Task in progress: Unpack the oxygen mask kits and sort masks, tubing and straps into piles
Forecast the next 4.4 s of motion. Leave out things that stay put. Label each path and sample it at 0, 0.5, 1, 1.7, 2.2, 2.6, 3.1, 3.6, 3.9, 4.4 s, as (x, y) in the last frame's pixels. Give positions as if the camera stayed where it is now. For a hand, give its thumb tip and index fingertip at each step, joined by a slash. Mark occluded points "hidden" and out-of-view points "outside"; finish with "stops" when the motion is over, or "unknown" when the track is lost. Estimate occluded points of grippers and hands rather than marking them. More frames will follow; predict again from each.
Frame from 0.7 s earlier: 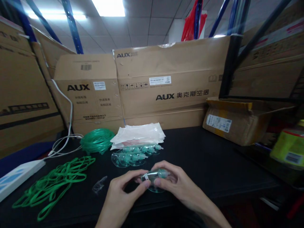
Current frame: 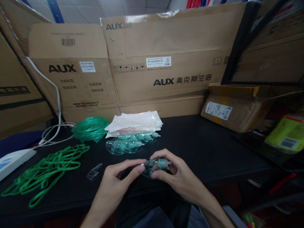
clear green oxygen mask: (154, 167) (155, 167) (147, 159) (145, 160) (143, 159) (144, 158) (144, 160) (144, 158) (143, 158) (143, 160)
left hand: (143, 167)/(146, 163) (144, 162)/(143, 161) (138, 156)/(139, 151) (140, 158)/(139, 153) (138, 158)/(135, 152) (136, 157)/(135, 149) (136, 157)/(136, 153) (140, 159)/(140, 154) (139, 158)/(138, 153) (138, 158)/(136, 155)
right hand: (150, 174)/(150, 163) (148, 179)/(150, 163) (144, 171)/(141, 160) (144, 167)/(142, 158) (142, 162)/(140, 159) (145, 161)/(143, 157) (144, 163)/(140, 159) (147, 160)/(142, 155) (146, 162)/(140, 156) (144, 164)/(140, 158)

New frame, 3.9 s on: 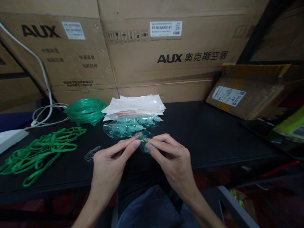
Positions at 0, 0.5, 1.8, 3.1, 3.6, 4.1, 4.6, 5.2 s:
clear green oxygen mask: (145, 142) (144, 144) (145, 150) (145, 152) (146, 147) (144, 146) (149, 151) (155, 160)
left hand: (140, 141)/(138, 137) (138, 142)/(136, 138) (137, 144)/(137, 139) (138, 144)/(137, 141) (137, 146)/(138, 144) (139, 147)/(141, 151) (142, 158)/(144, 155) (149, 166)/(154, 146)
right hand: (148, 147)/(142, 140) (146, 148)/(141, 141) (146, 150)/(139, 143) (146, 153)/(142, 147) (147, 150)/(143, 144) (149, 151)/(142, 146) (158, 153)/(149, 159) (156, 175)/(151, 173)

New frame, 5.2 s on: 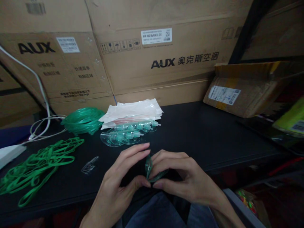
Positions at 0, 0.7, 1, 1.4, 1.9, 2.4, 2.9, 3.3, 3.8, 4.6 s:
clear green oxygen mask: (152, 170) (151, 174) (150, 173) (142, 153) (142, 158) (149, 156) (148, 159) (156, 151) (168, 142) (167, 141)
green elastic strap: hidden hidden hidden hidden hidden hidden (61, 141) (58, 80) (168, 167) (168, 161)
left hand: (147, 176)/(150, 155) (155, 187)/(150, 185) (155, 183)/(150, 179) (132, 153)/(135, 156) (137, 156)/(139, 161) (89, 146)/(90, 144) (58, 127)/(60, 128) (30, 60)/(28, 46) (150, 145)/(153, 144) (102, 133)/(107, 130)
right hand: (153, 187)/(148, 185) (155, 189)/(153, 189) (153, 185)/(150, 185) (149, 184)/(148, 138) (145, 174)/(143, 149) (150, 161)/(147, 147) (149, 165)/(146, 152) (156, 154)/(153, 145) (174, 141)/(163, 139) (173, 139)/(161, 141)

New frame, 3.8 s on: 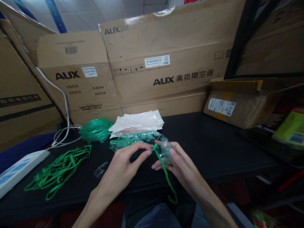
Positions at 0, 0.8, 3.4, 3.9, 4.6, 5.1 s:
clear green oxygen mask: (164, 149) (164, 149) (161, 155) (169, 143) (161, 151) (161, 152)
green elastic strap: (165, 171) (164, 166) (169, 182) (159, 156) (157, 165) (158, 165)
left hand: (151, 152)/(153, 151) (114, 141)/(116, 139) unknown
right hand: (169, 149)/(161, 148) (168, 147)/(160, 149) (163, 153)/(158, 156) (175, 139)/(173, 151) (161, 151)/(159, 152) (161, 153)/(160, 153)

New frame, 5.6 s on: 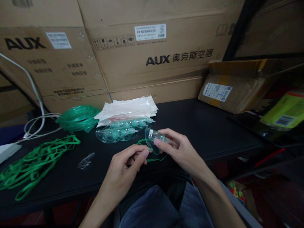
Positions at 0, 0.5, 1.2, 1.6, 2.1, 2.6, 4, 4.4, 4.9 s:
clear green oxygen mask: (154, 140) (152, 141) (151, 142) (150, 143) (150, 148) (148, 148) (155, 141) (154, 141) (154, 138)
green elastic strap: (151, 154) (148, 153) (149, 154) (145, 156) (147, 155) (152, 148) (150, 154) (148, 151) (139, 142)
left hand: (148, 152)/(151, 152) (148, 153)/(150, 152) (148, 153)/(148, 152) (150, 157)/(146, 143) (149, 156)/(147, 149) (147, 154)/(144, 148) (133, 151)/(140, 149) (136, 154)/(140, 149) (116, 147)/(116, 151)
right hand: (153, 142)/(153, 139) (151, 146)/(152, 144) (151, 151)/(149, 150) (151, 151)/(150, 152) (157, 145)/(155, 150) (168, 134)/(168, 138) (152, 147)/(150, 137) (153, 147)/(150, 136) (153, 143)/(150, 139)

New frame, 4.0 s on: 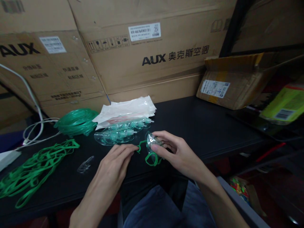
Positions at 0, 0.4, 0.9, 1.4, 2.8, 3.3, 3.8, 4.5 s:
clear green oxygen mask: (153, 142) (152, 142) (152, 139) (152, 139) (151, 156) (146, 158) (148, 156) (144, 158)
green elastic strap: (149, 155) (147, 152) (137, 144) (127, 151) (145, 155) (139, 151) (141, 148) (138, 155)
left hand: (132, 153)/(139, 150) (135, 155)/(138, 150) (114, 150)/(114, 154) unknown
right hand: (150, 148)/(148, 138) (151, 148)/(148, 136) (151, 144)/(149, 140) (150, 144)/(149, 140) (154, 162)/(142, 152) (153, 165)/(141, 164) (148, 154)/(145, 156) (156, 148)/(151, 153)

